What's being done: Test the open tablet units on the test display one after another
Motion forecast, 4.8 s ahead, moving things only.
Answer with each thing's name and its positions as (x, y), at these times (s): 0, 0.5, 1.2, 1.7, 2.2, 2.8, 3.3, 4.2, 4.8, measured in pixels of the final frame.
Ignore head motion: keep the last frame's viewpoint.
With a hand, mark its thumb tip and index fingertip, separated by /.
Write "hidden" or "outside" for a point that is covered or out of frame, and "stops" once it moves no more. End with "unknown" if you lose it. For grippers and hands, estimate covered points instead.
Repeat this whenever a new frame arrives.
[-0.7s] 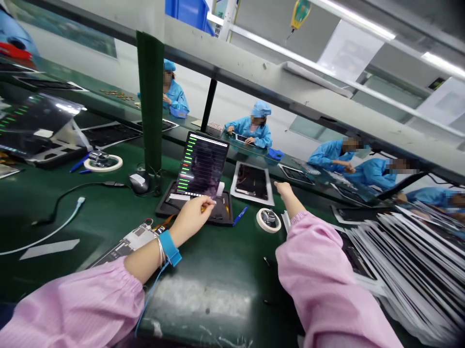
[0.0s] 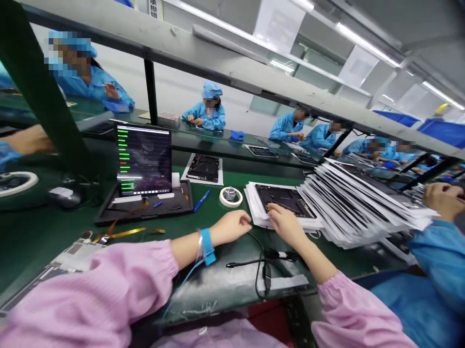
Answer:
open black tablet unit on white sheet: (285, 201) (285, 201) (296, 195) (234, 244) (189, 255) (183, 261) (183, 262) (188, 257) (191, 256)
orange flex ribbon cable: (134, 232) (134, 232) (134, 232) (134, 232) (142, 235) (99, 224) (100, 224) (149, 241) (133, 245)
right hand: (270, 219)/(266, 216) (276, 212)/(275, 215) (268, 216)/(267, 207) (257, 225)/(255, 219) (210, 230)/(212, 222) (170, 242)/(171, 243) (169, 242)/(171, 243) (173, 235)/(177, 238) (220, 194)/(218, 193)

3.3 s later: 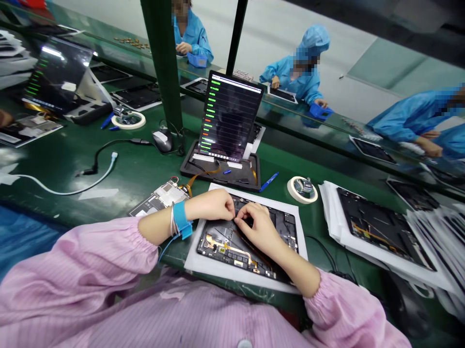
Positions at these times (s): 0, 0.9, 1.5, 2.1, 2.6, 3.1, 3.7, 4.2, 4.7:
open black tablet unit on white sheet: (246, 244) (251, 241) (253, 242) (253, 242) (253, 245) (252, 245) (255, 249) (257, 248) (254, 245)
orange flex ribbon cable: (191, 182) (222, 213) stops
black test cable with straight plug: hidden hidden hidden (325, 294) (315, 261) (311, 259) (306, 257) (312, 262) (307, 260)
left hand: (230, 217)/(233, 220) (237, 160)/(236, 141) (280, 202)/(277, 203) (278, 211)/(269, 209) (280, 215)/(270, 215) stops
right hand: (237, 219)/(238, 221) (243, 215)/(245, 219) (339, 202)/(333, 198) (320, 279)/(317, 269) (317, 262)/(308, 257) (311, 261)/(304, 256) (308, 261)/(300, 254) (311, 262)/(310, 244) (313, 263)/(301, 250)

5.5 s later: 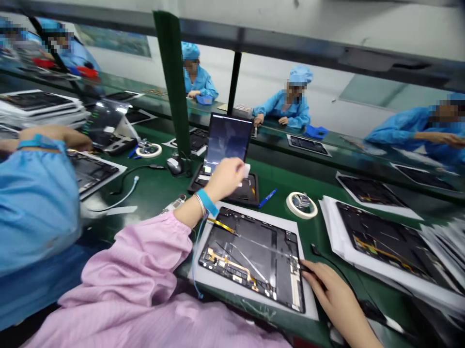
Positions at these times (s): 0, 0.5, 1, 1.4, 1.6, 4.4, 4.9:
black test cable with straight plug: (307, 268) (305, 266) (305, 266) (306, 269) (306, 267) (304, 287) (304, 287)
black test cable with angled plug: (315, 248) (315, 248) (315, 248) (315, 248) (315, 248) (315, 248) (326, 265)
left hand: (242, 172)/(241, 172) (207, 167)/(204, 161) (223, 174)/(223, 159) (230, 171)/(233, 155) (232, 170)/(234, 155) (275, 224)/(265, 225) (274, 225)/(263, 228)
right hand: (305, 274)/(300, 263) (306, 274)/(302, 263) (305, 275)/(301, 263) (306, 275)/(302, 263) (306, 274)/(301, 262) (380, 288)/(382, 273) (323, 255)/(317, 264)

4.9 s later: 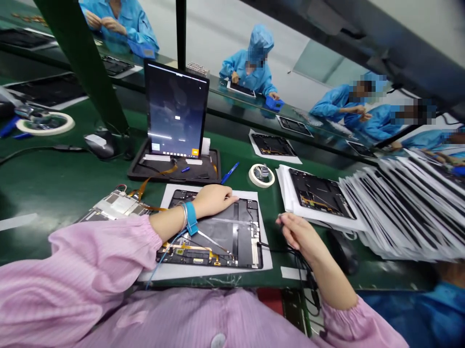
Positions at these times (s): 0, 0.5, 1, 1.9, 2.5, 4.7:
orange flex ribbon cable: (157, 209) (157, 209) (157, 209) (157, 209) (157, 209) (141, 184)
black test cable with angled plug: (280, 222) (266, 221) (261, 226) (253, 230) stops
left hand: (237, 197)/(227, 201) (238, 197)/(227, 201) (238, 197)/(227, 201) (239, 196)/(230, 199) (240, 197)/(229, 199) (191, 212)/(189, 219)
right hand: (279, 215)/(274, 223) (265, 225)/(261, 219) (261, 223)/(261, 210) unknown

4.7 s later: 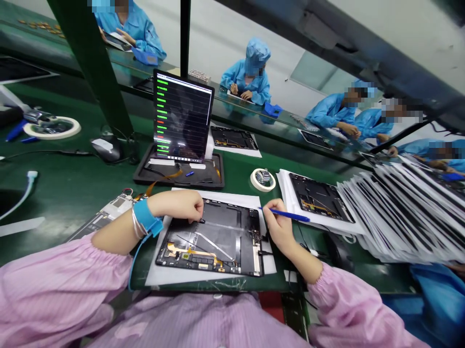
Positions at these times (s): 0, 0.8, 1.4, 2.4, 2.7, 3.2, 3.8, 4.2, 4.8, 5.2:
open black tablet unit on white sheet: (212, 238) (213, 237) (205, 255) (236, 142) stops
open black tablet unit on white sheet: (234, 138) (234, 138) (234, 138) (226, 135) (224, 134) (244, 108) (220, 232) (207, 233) stops
orange flex ribbon cable: (150, 189) (196, 180) (172, 151) (190, 167) (192, 168) (192, 167) (170, 151) (193, 187) (148, 187) (149, 188)
left hand: (197, 217)/(195, 223) (203, 181)/(204, 184) (182, 146)/(185, 147) (200, 161)/(205, 162) (200, 164)/(206, 165) (199, 163)/(204, 165) (183, 148)/(184, 153) (202, 194)/(202, 196) (184, 215)/(191, 219) (186, 218)/(191, 223)

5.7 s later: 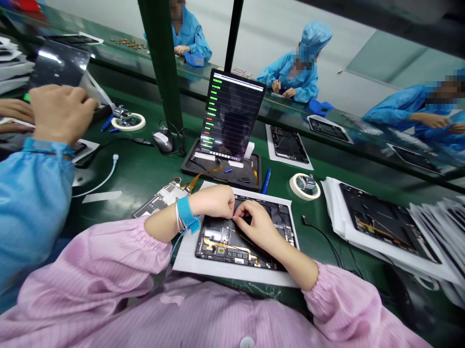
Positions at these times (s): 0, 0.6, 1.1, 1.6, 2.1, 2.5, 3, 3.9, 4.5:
open black tablet unit on white sheet: (245, 236) (247, 235) (252, 235) (249, 236) (251, 240) (253, 242) (258, 248) (249, 243) (255, 247)
orange flex ribbon cable: (195, 180) (219, 208) (213, 210) (213, 210) (213, 210) (213, 210) (213, 210) (213, 210) hidden
left hand: (229, 215)/(229, 218) (234, 148)/(229, 132) (273, 203)/(268, 202) (273, 206)/(267, 201) (280, 214)/(274, 210) (283, 211)/(277, 210) (287, 213)/(278, 214) (285, 214)/(277, 216) (275, 190)/(270, 189)
right hand: (236, 217)/(236, 218) (238, 213)/(241, 217) (337, 223)/(331, 221) (312, 269)/(309, 260) (313, 255)/(305, 250) (310, 252)/(302, 248) (312, 262)/(303, 251) (315, 260)/(304, 249) (306, 259)/(303, 248)

